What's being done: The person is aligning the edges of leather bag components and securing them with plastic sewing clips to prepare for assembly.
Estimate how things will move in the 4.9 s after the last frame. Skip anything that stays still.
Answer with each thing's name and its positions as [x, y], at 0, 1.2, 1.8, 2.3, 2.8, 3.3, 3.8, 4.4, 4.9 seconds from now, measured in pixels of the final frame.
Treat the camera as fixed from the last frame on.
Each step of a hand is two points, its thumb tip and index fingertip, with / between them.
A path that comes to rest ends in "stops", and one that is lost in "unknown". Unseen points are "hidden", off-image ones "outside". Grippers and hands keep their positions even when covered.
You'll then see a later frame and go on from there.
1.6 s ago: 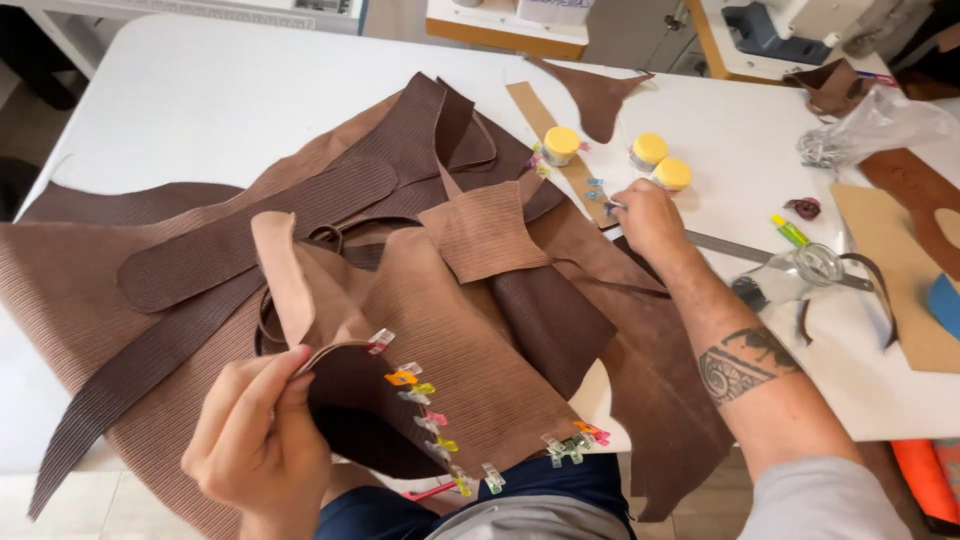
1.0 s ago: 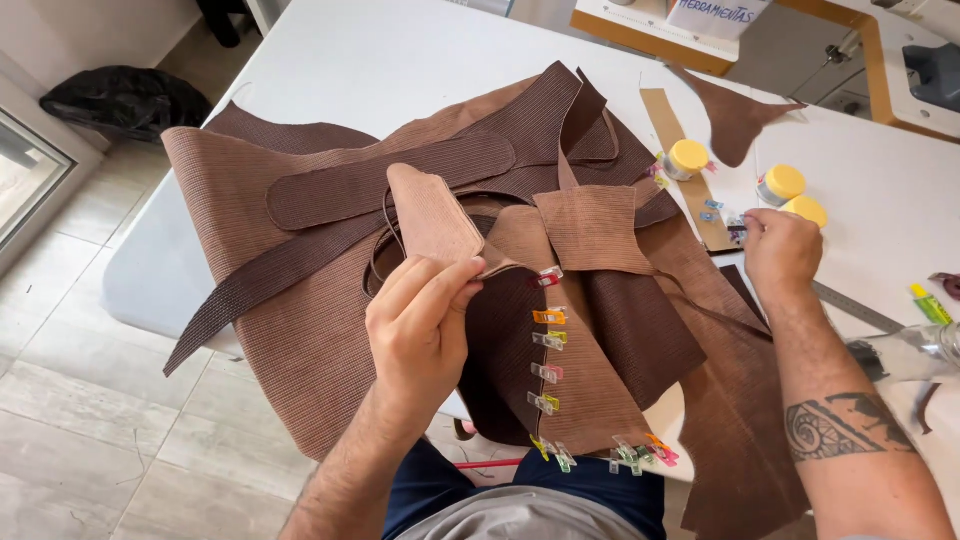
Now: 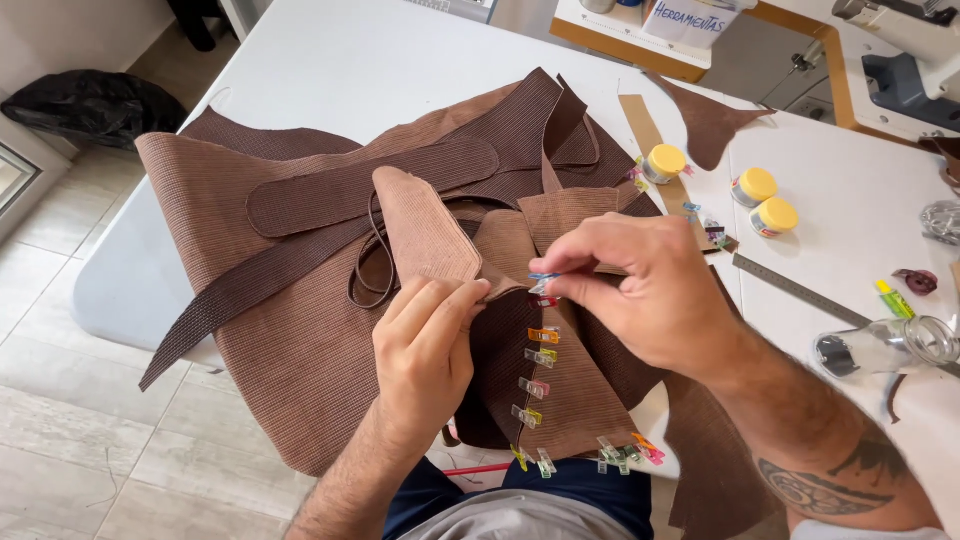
brown leather tote bag: [502, 330] [498, 328] [495, 331] [469, 342] [477, 341] [481, 339] [506, 325] [496, 320] [463, 332]
blue sewing clip: [542, 282] [527, 281] [527, 278] [519, 280] [525, 279] [531, 277] [536, 276] [539, 270] hidden
green sewing clip: hidden [722, 247] [559, 286] [490, 300] [495, 299] [503, 307] [509, 298] [514, 291] hidden
purple sewing clip: hidden hidden hidden hidden hidden hidden [714, 228] [631, 193] [570, 199]
left hand: [457, 294]/[483, 286] [476, 290]/[478, 294] [479, 289]/[485, 287] [475, 299]/[482, 293] [473, 313]/[448, 301] [451, 305]/[456, 307] [466, 307]/[467, 305] [466, 300]/[472, 301] [456, 303]/[467, 307]
right hand: [538, 288]/[542, 272] [723, 253]/[728, 243] [587, 268]/[580, 269] [509, 298]/[507, 313] [489, 303]/[483, 291] [489, 317]/[490, 280] [713, 236]/[708, 219] [629, 204]/[643, 208] [467, 296]/[489, 314]

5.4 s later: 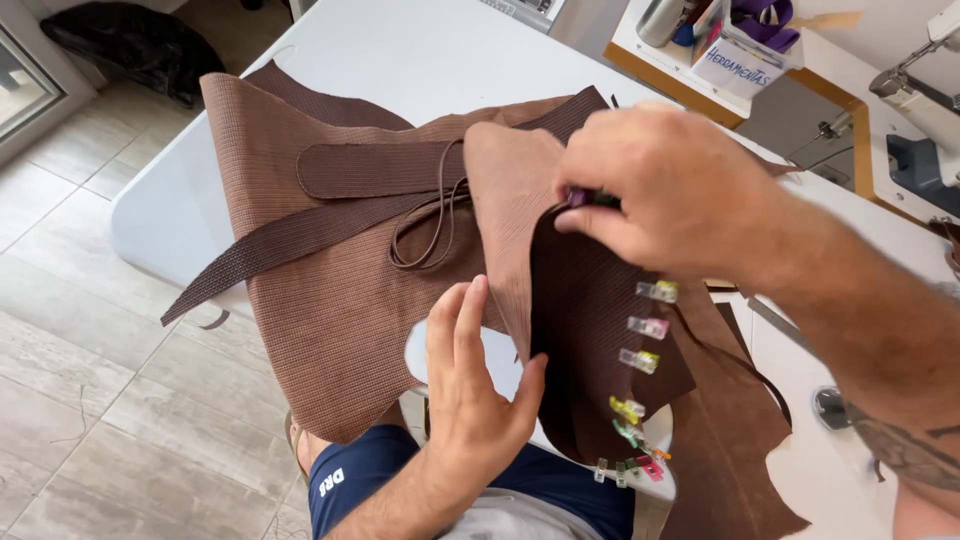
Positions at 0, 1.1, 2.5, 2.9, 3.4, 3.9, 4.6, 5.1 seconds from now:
brown leather tote bag: [562, 293] [543, 290] [572, 320] [572, 317] [592, 317] [566, 325] [537, 333] [510, 336]
green sewing clip: hidden [711, 392] hidden hidden [737, 440] [728, 436] hidden hidden
purple sewing clip: [579, 197] [708, 372] hidden hidden [731, 424] [726, 420] hidden hidden
pale blue sewing clip: hidden hidden hidden hidden [740, 270] [785, 256] [674, 401] [695, 359]
left hand: [531, 350]/[477, 278] [581, 331]/[607, 311] [649, 417]/[644, 423] [654, 421]/[651, 425] [681, 406]/[663, 422] [678, 406]/[661, 420] [682, 412]/[652, 422] [523, 428]/[511, 415]
right hand: [558, 223]/[567, 201] [681, 356]/[686, 365] [670, 424]/[673, 411] [688, 427]/[670, 409] [739, 278]/[748, 262] [789, 264]/[786, 251] [684, 400]/[684, 397] [664, 365]/[665, 356]

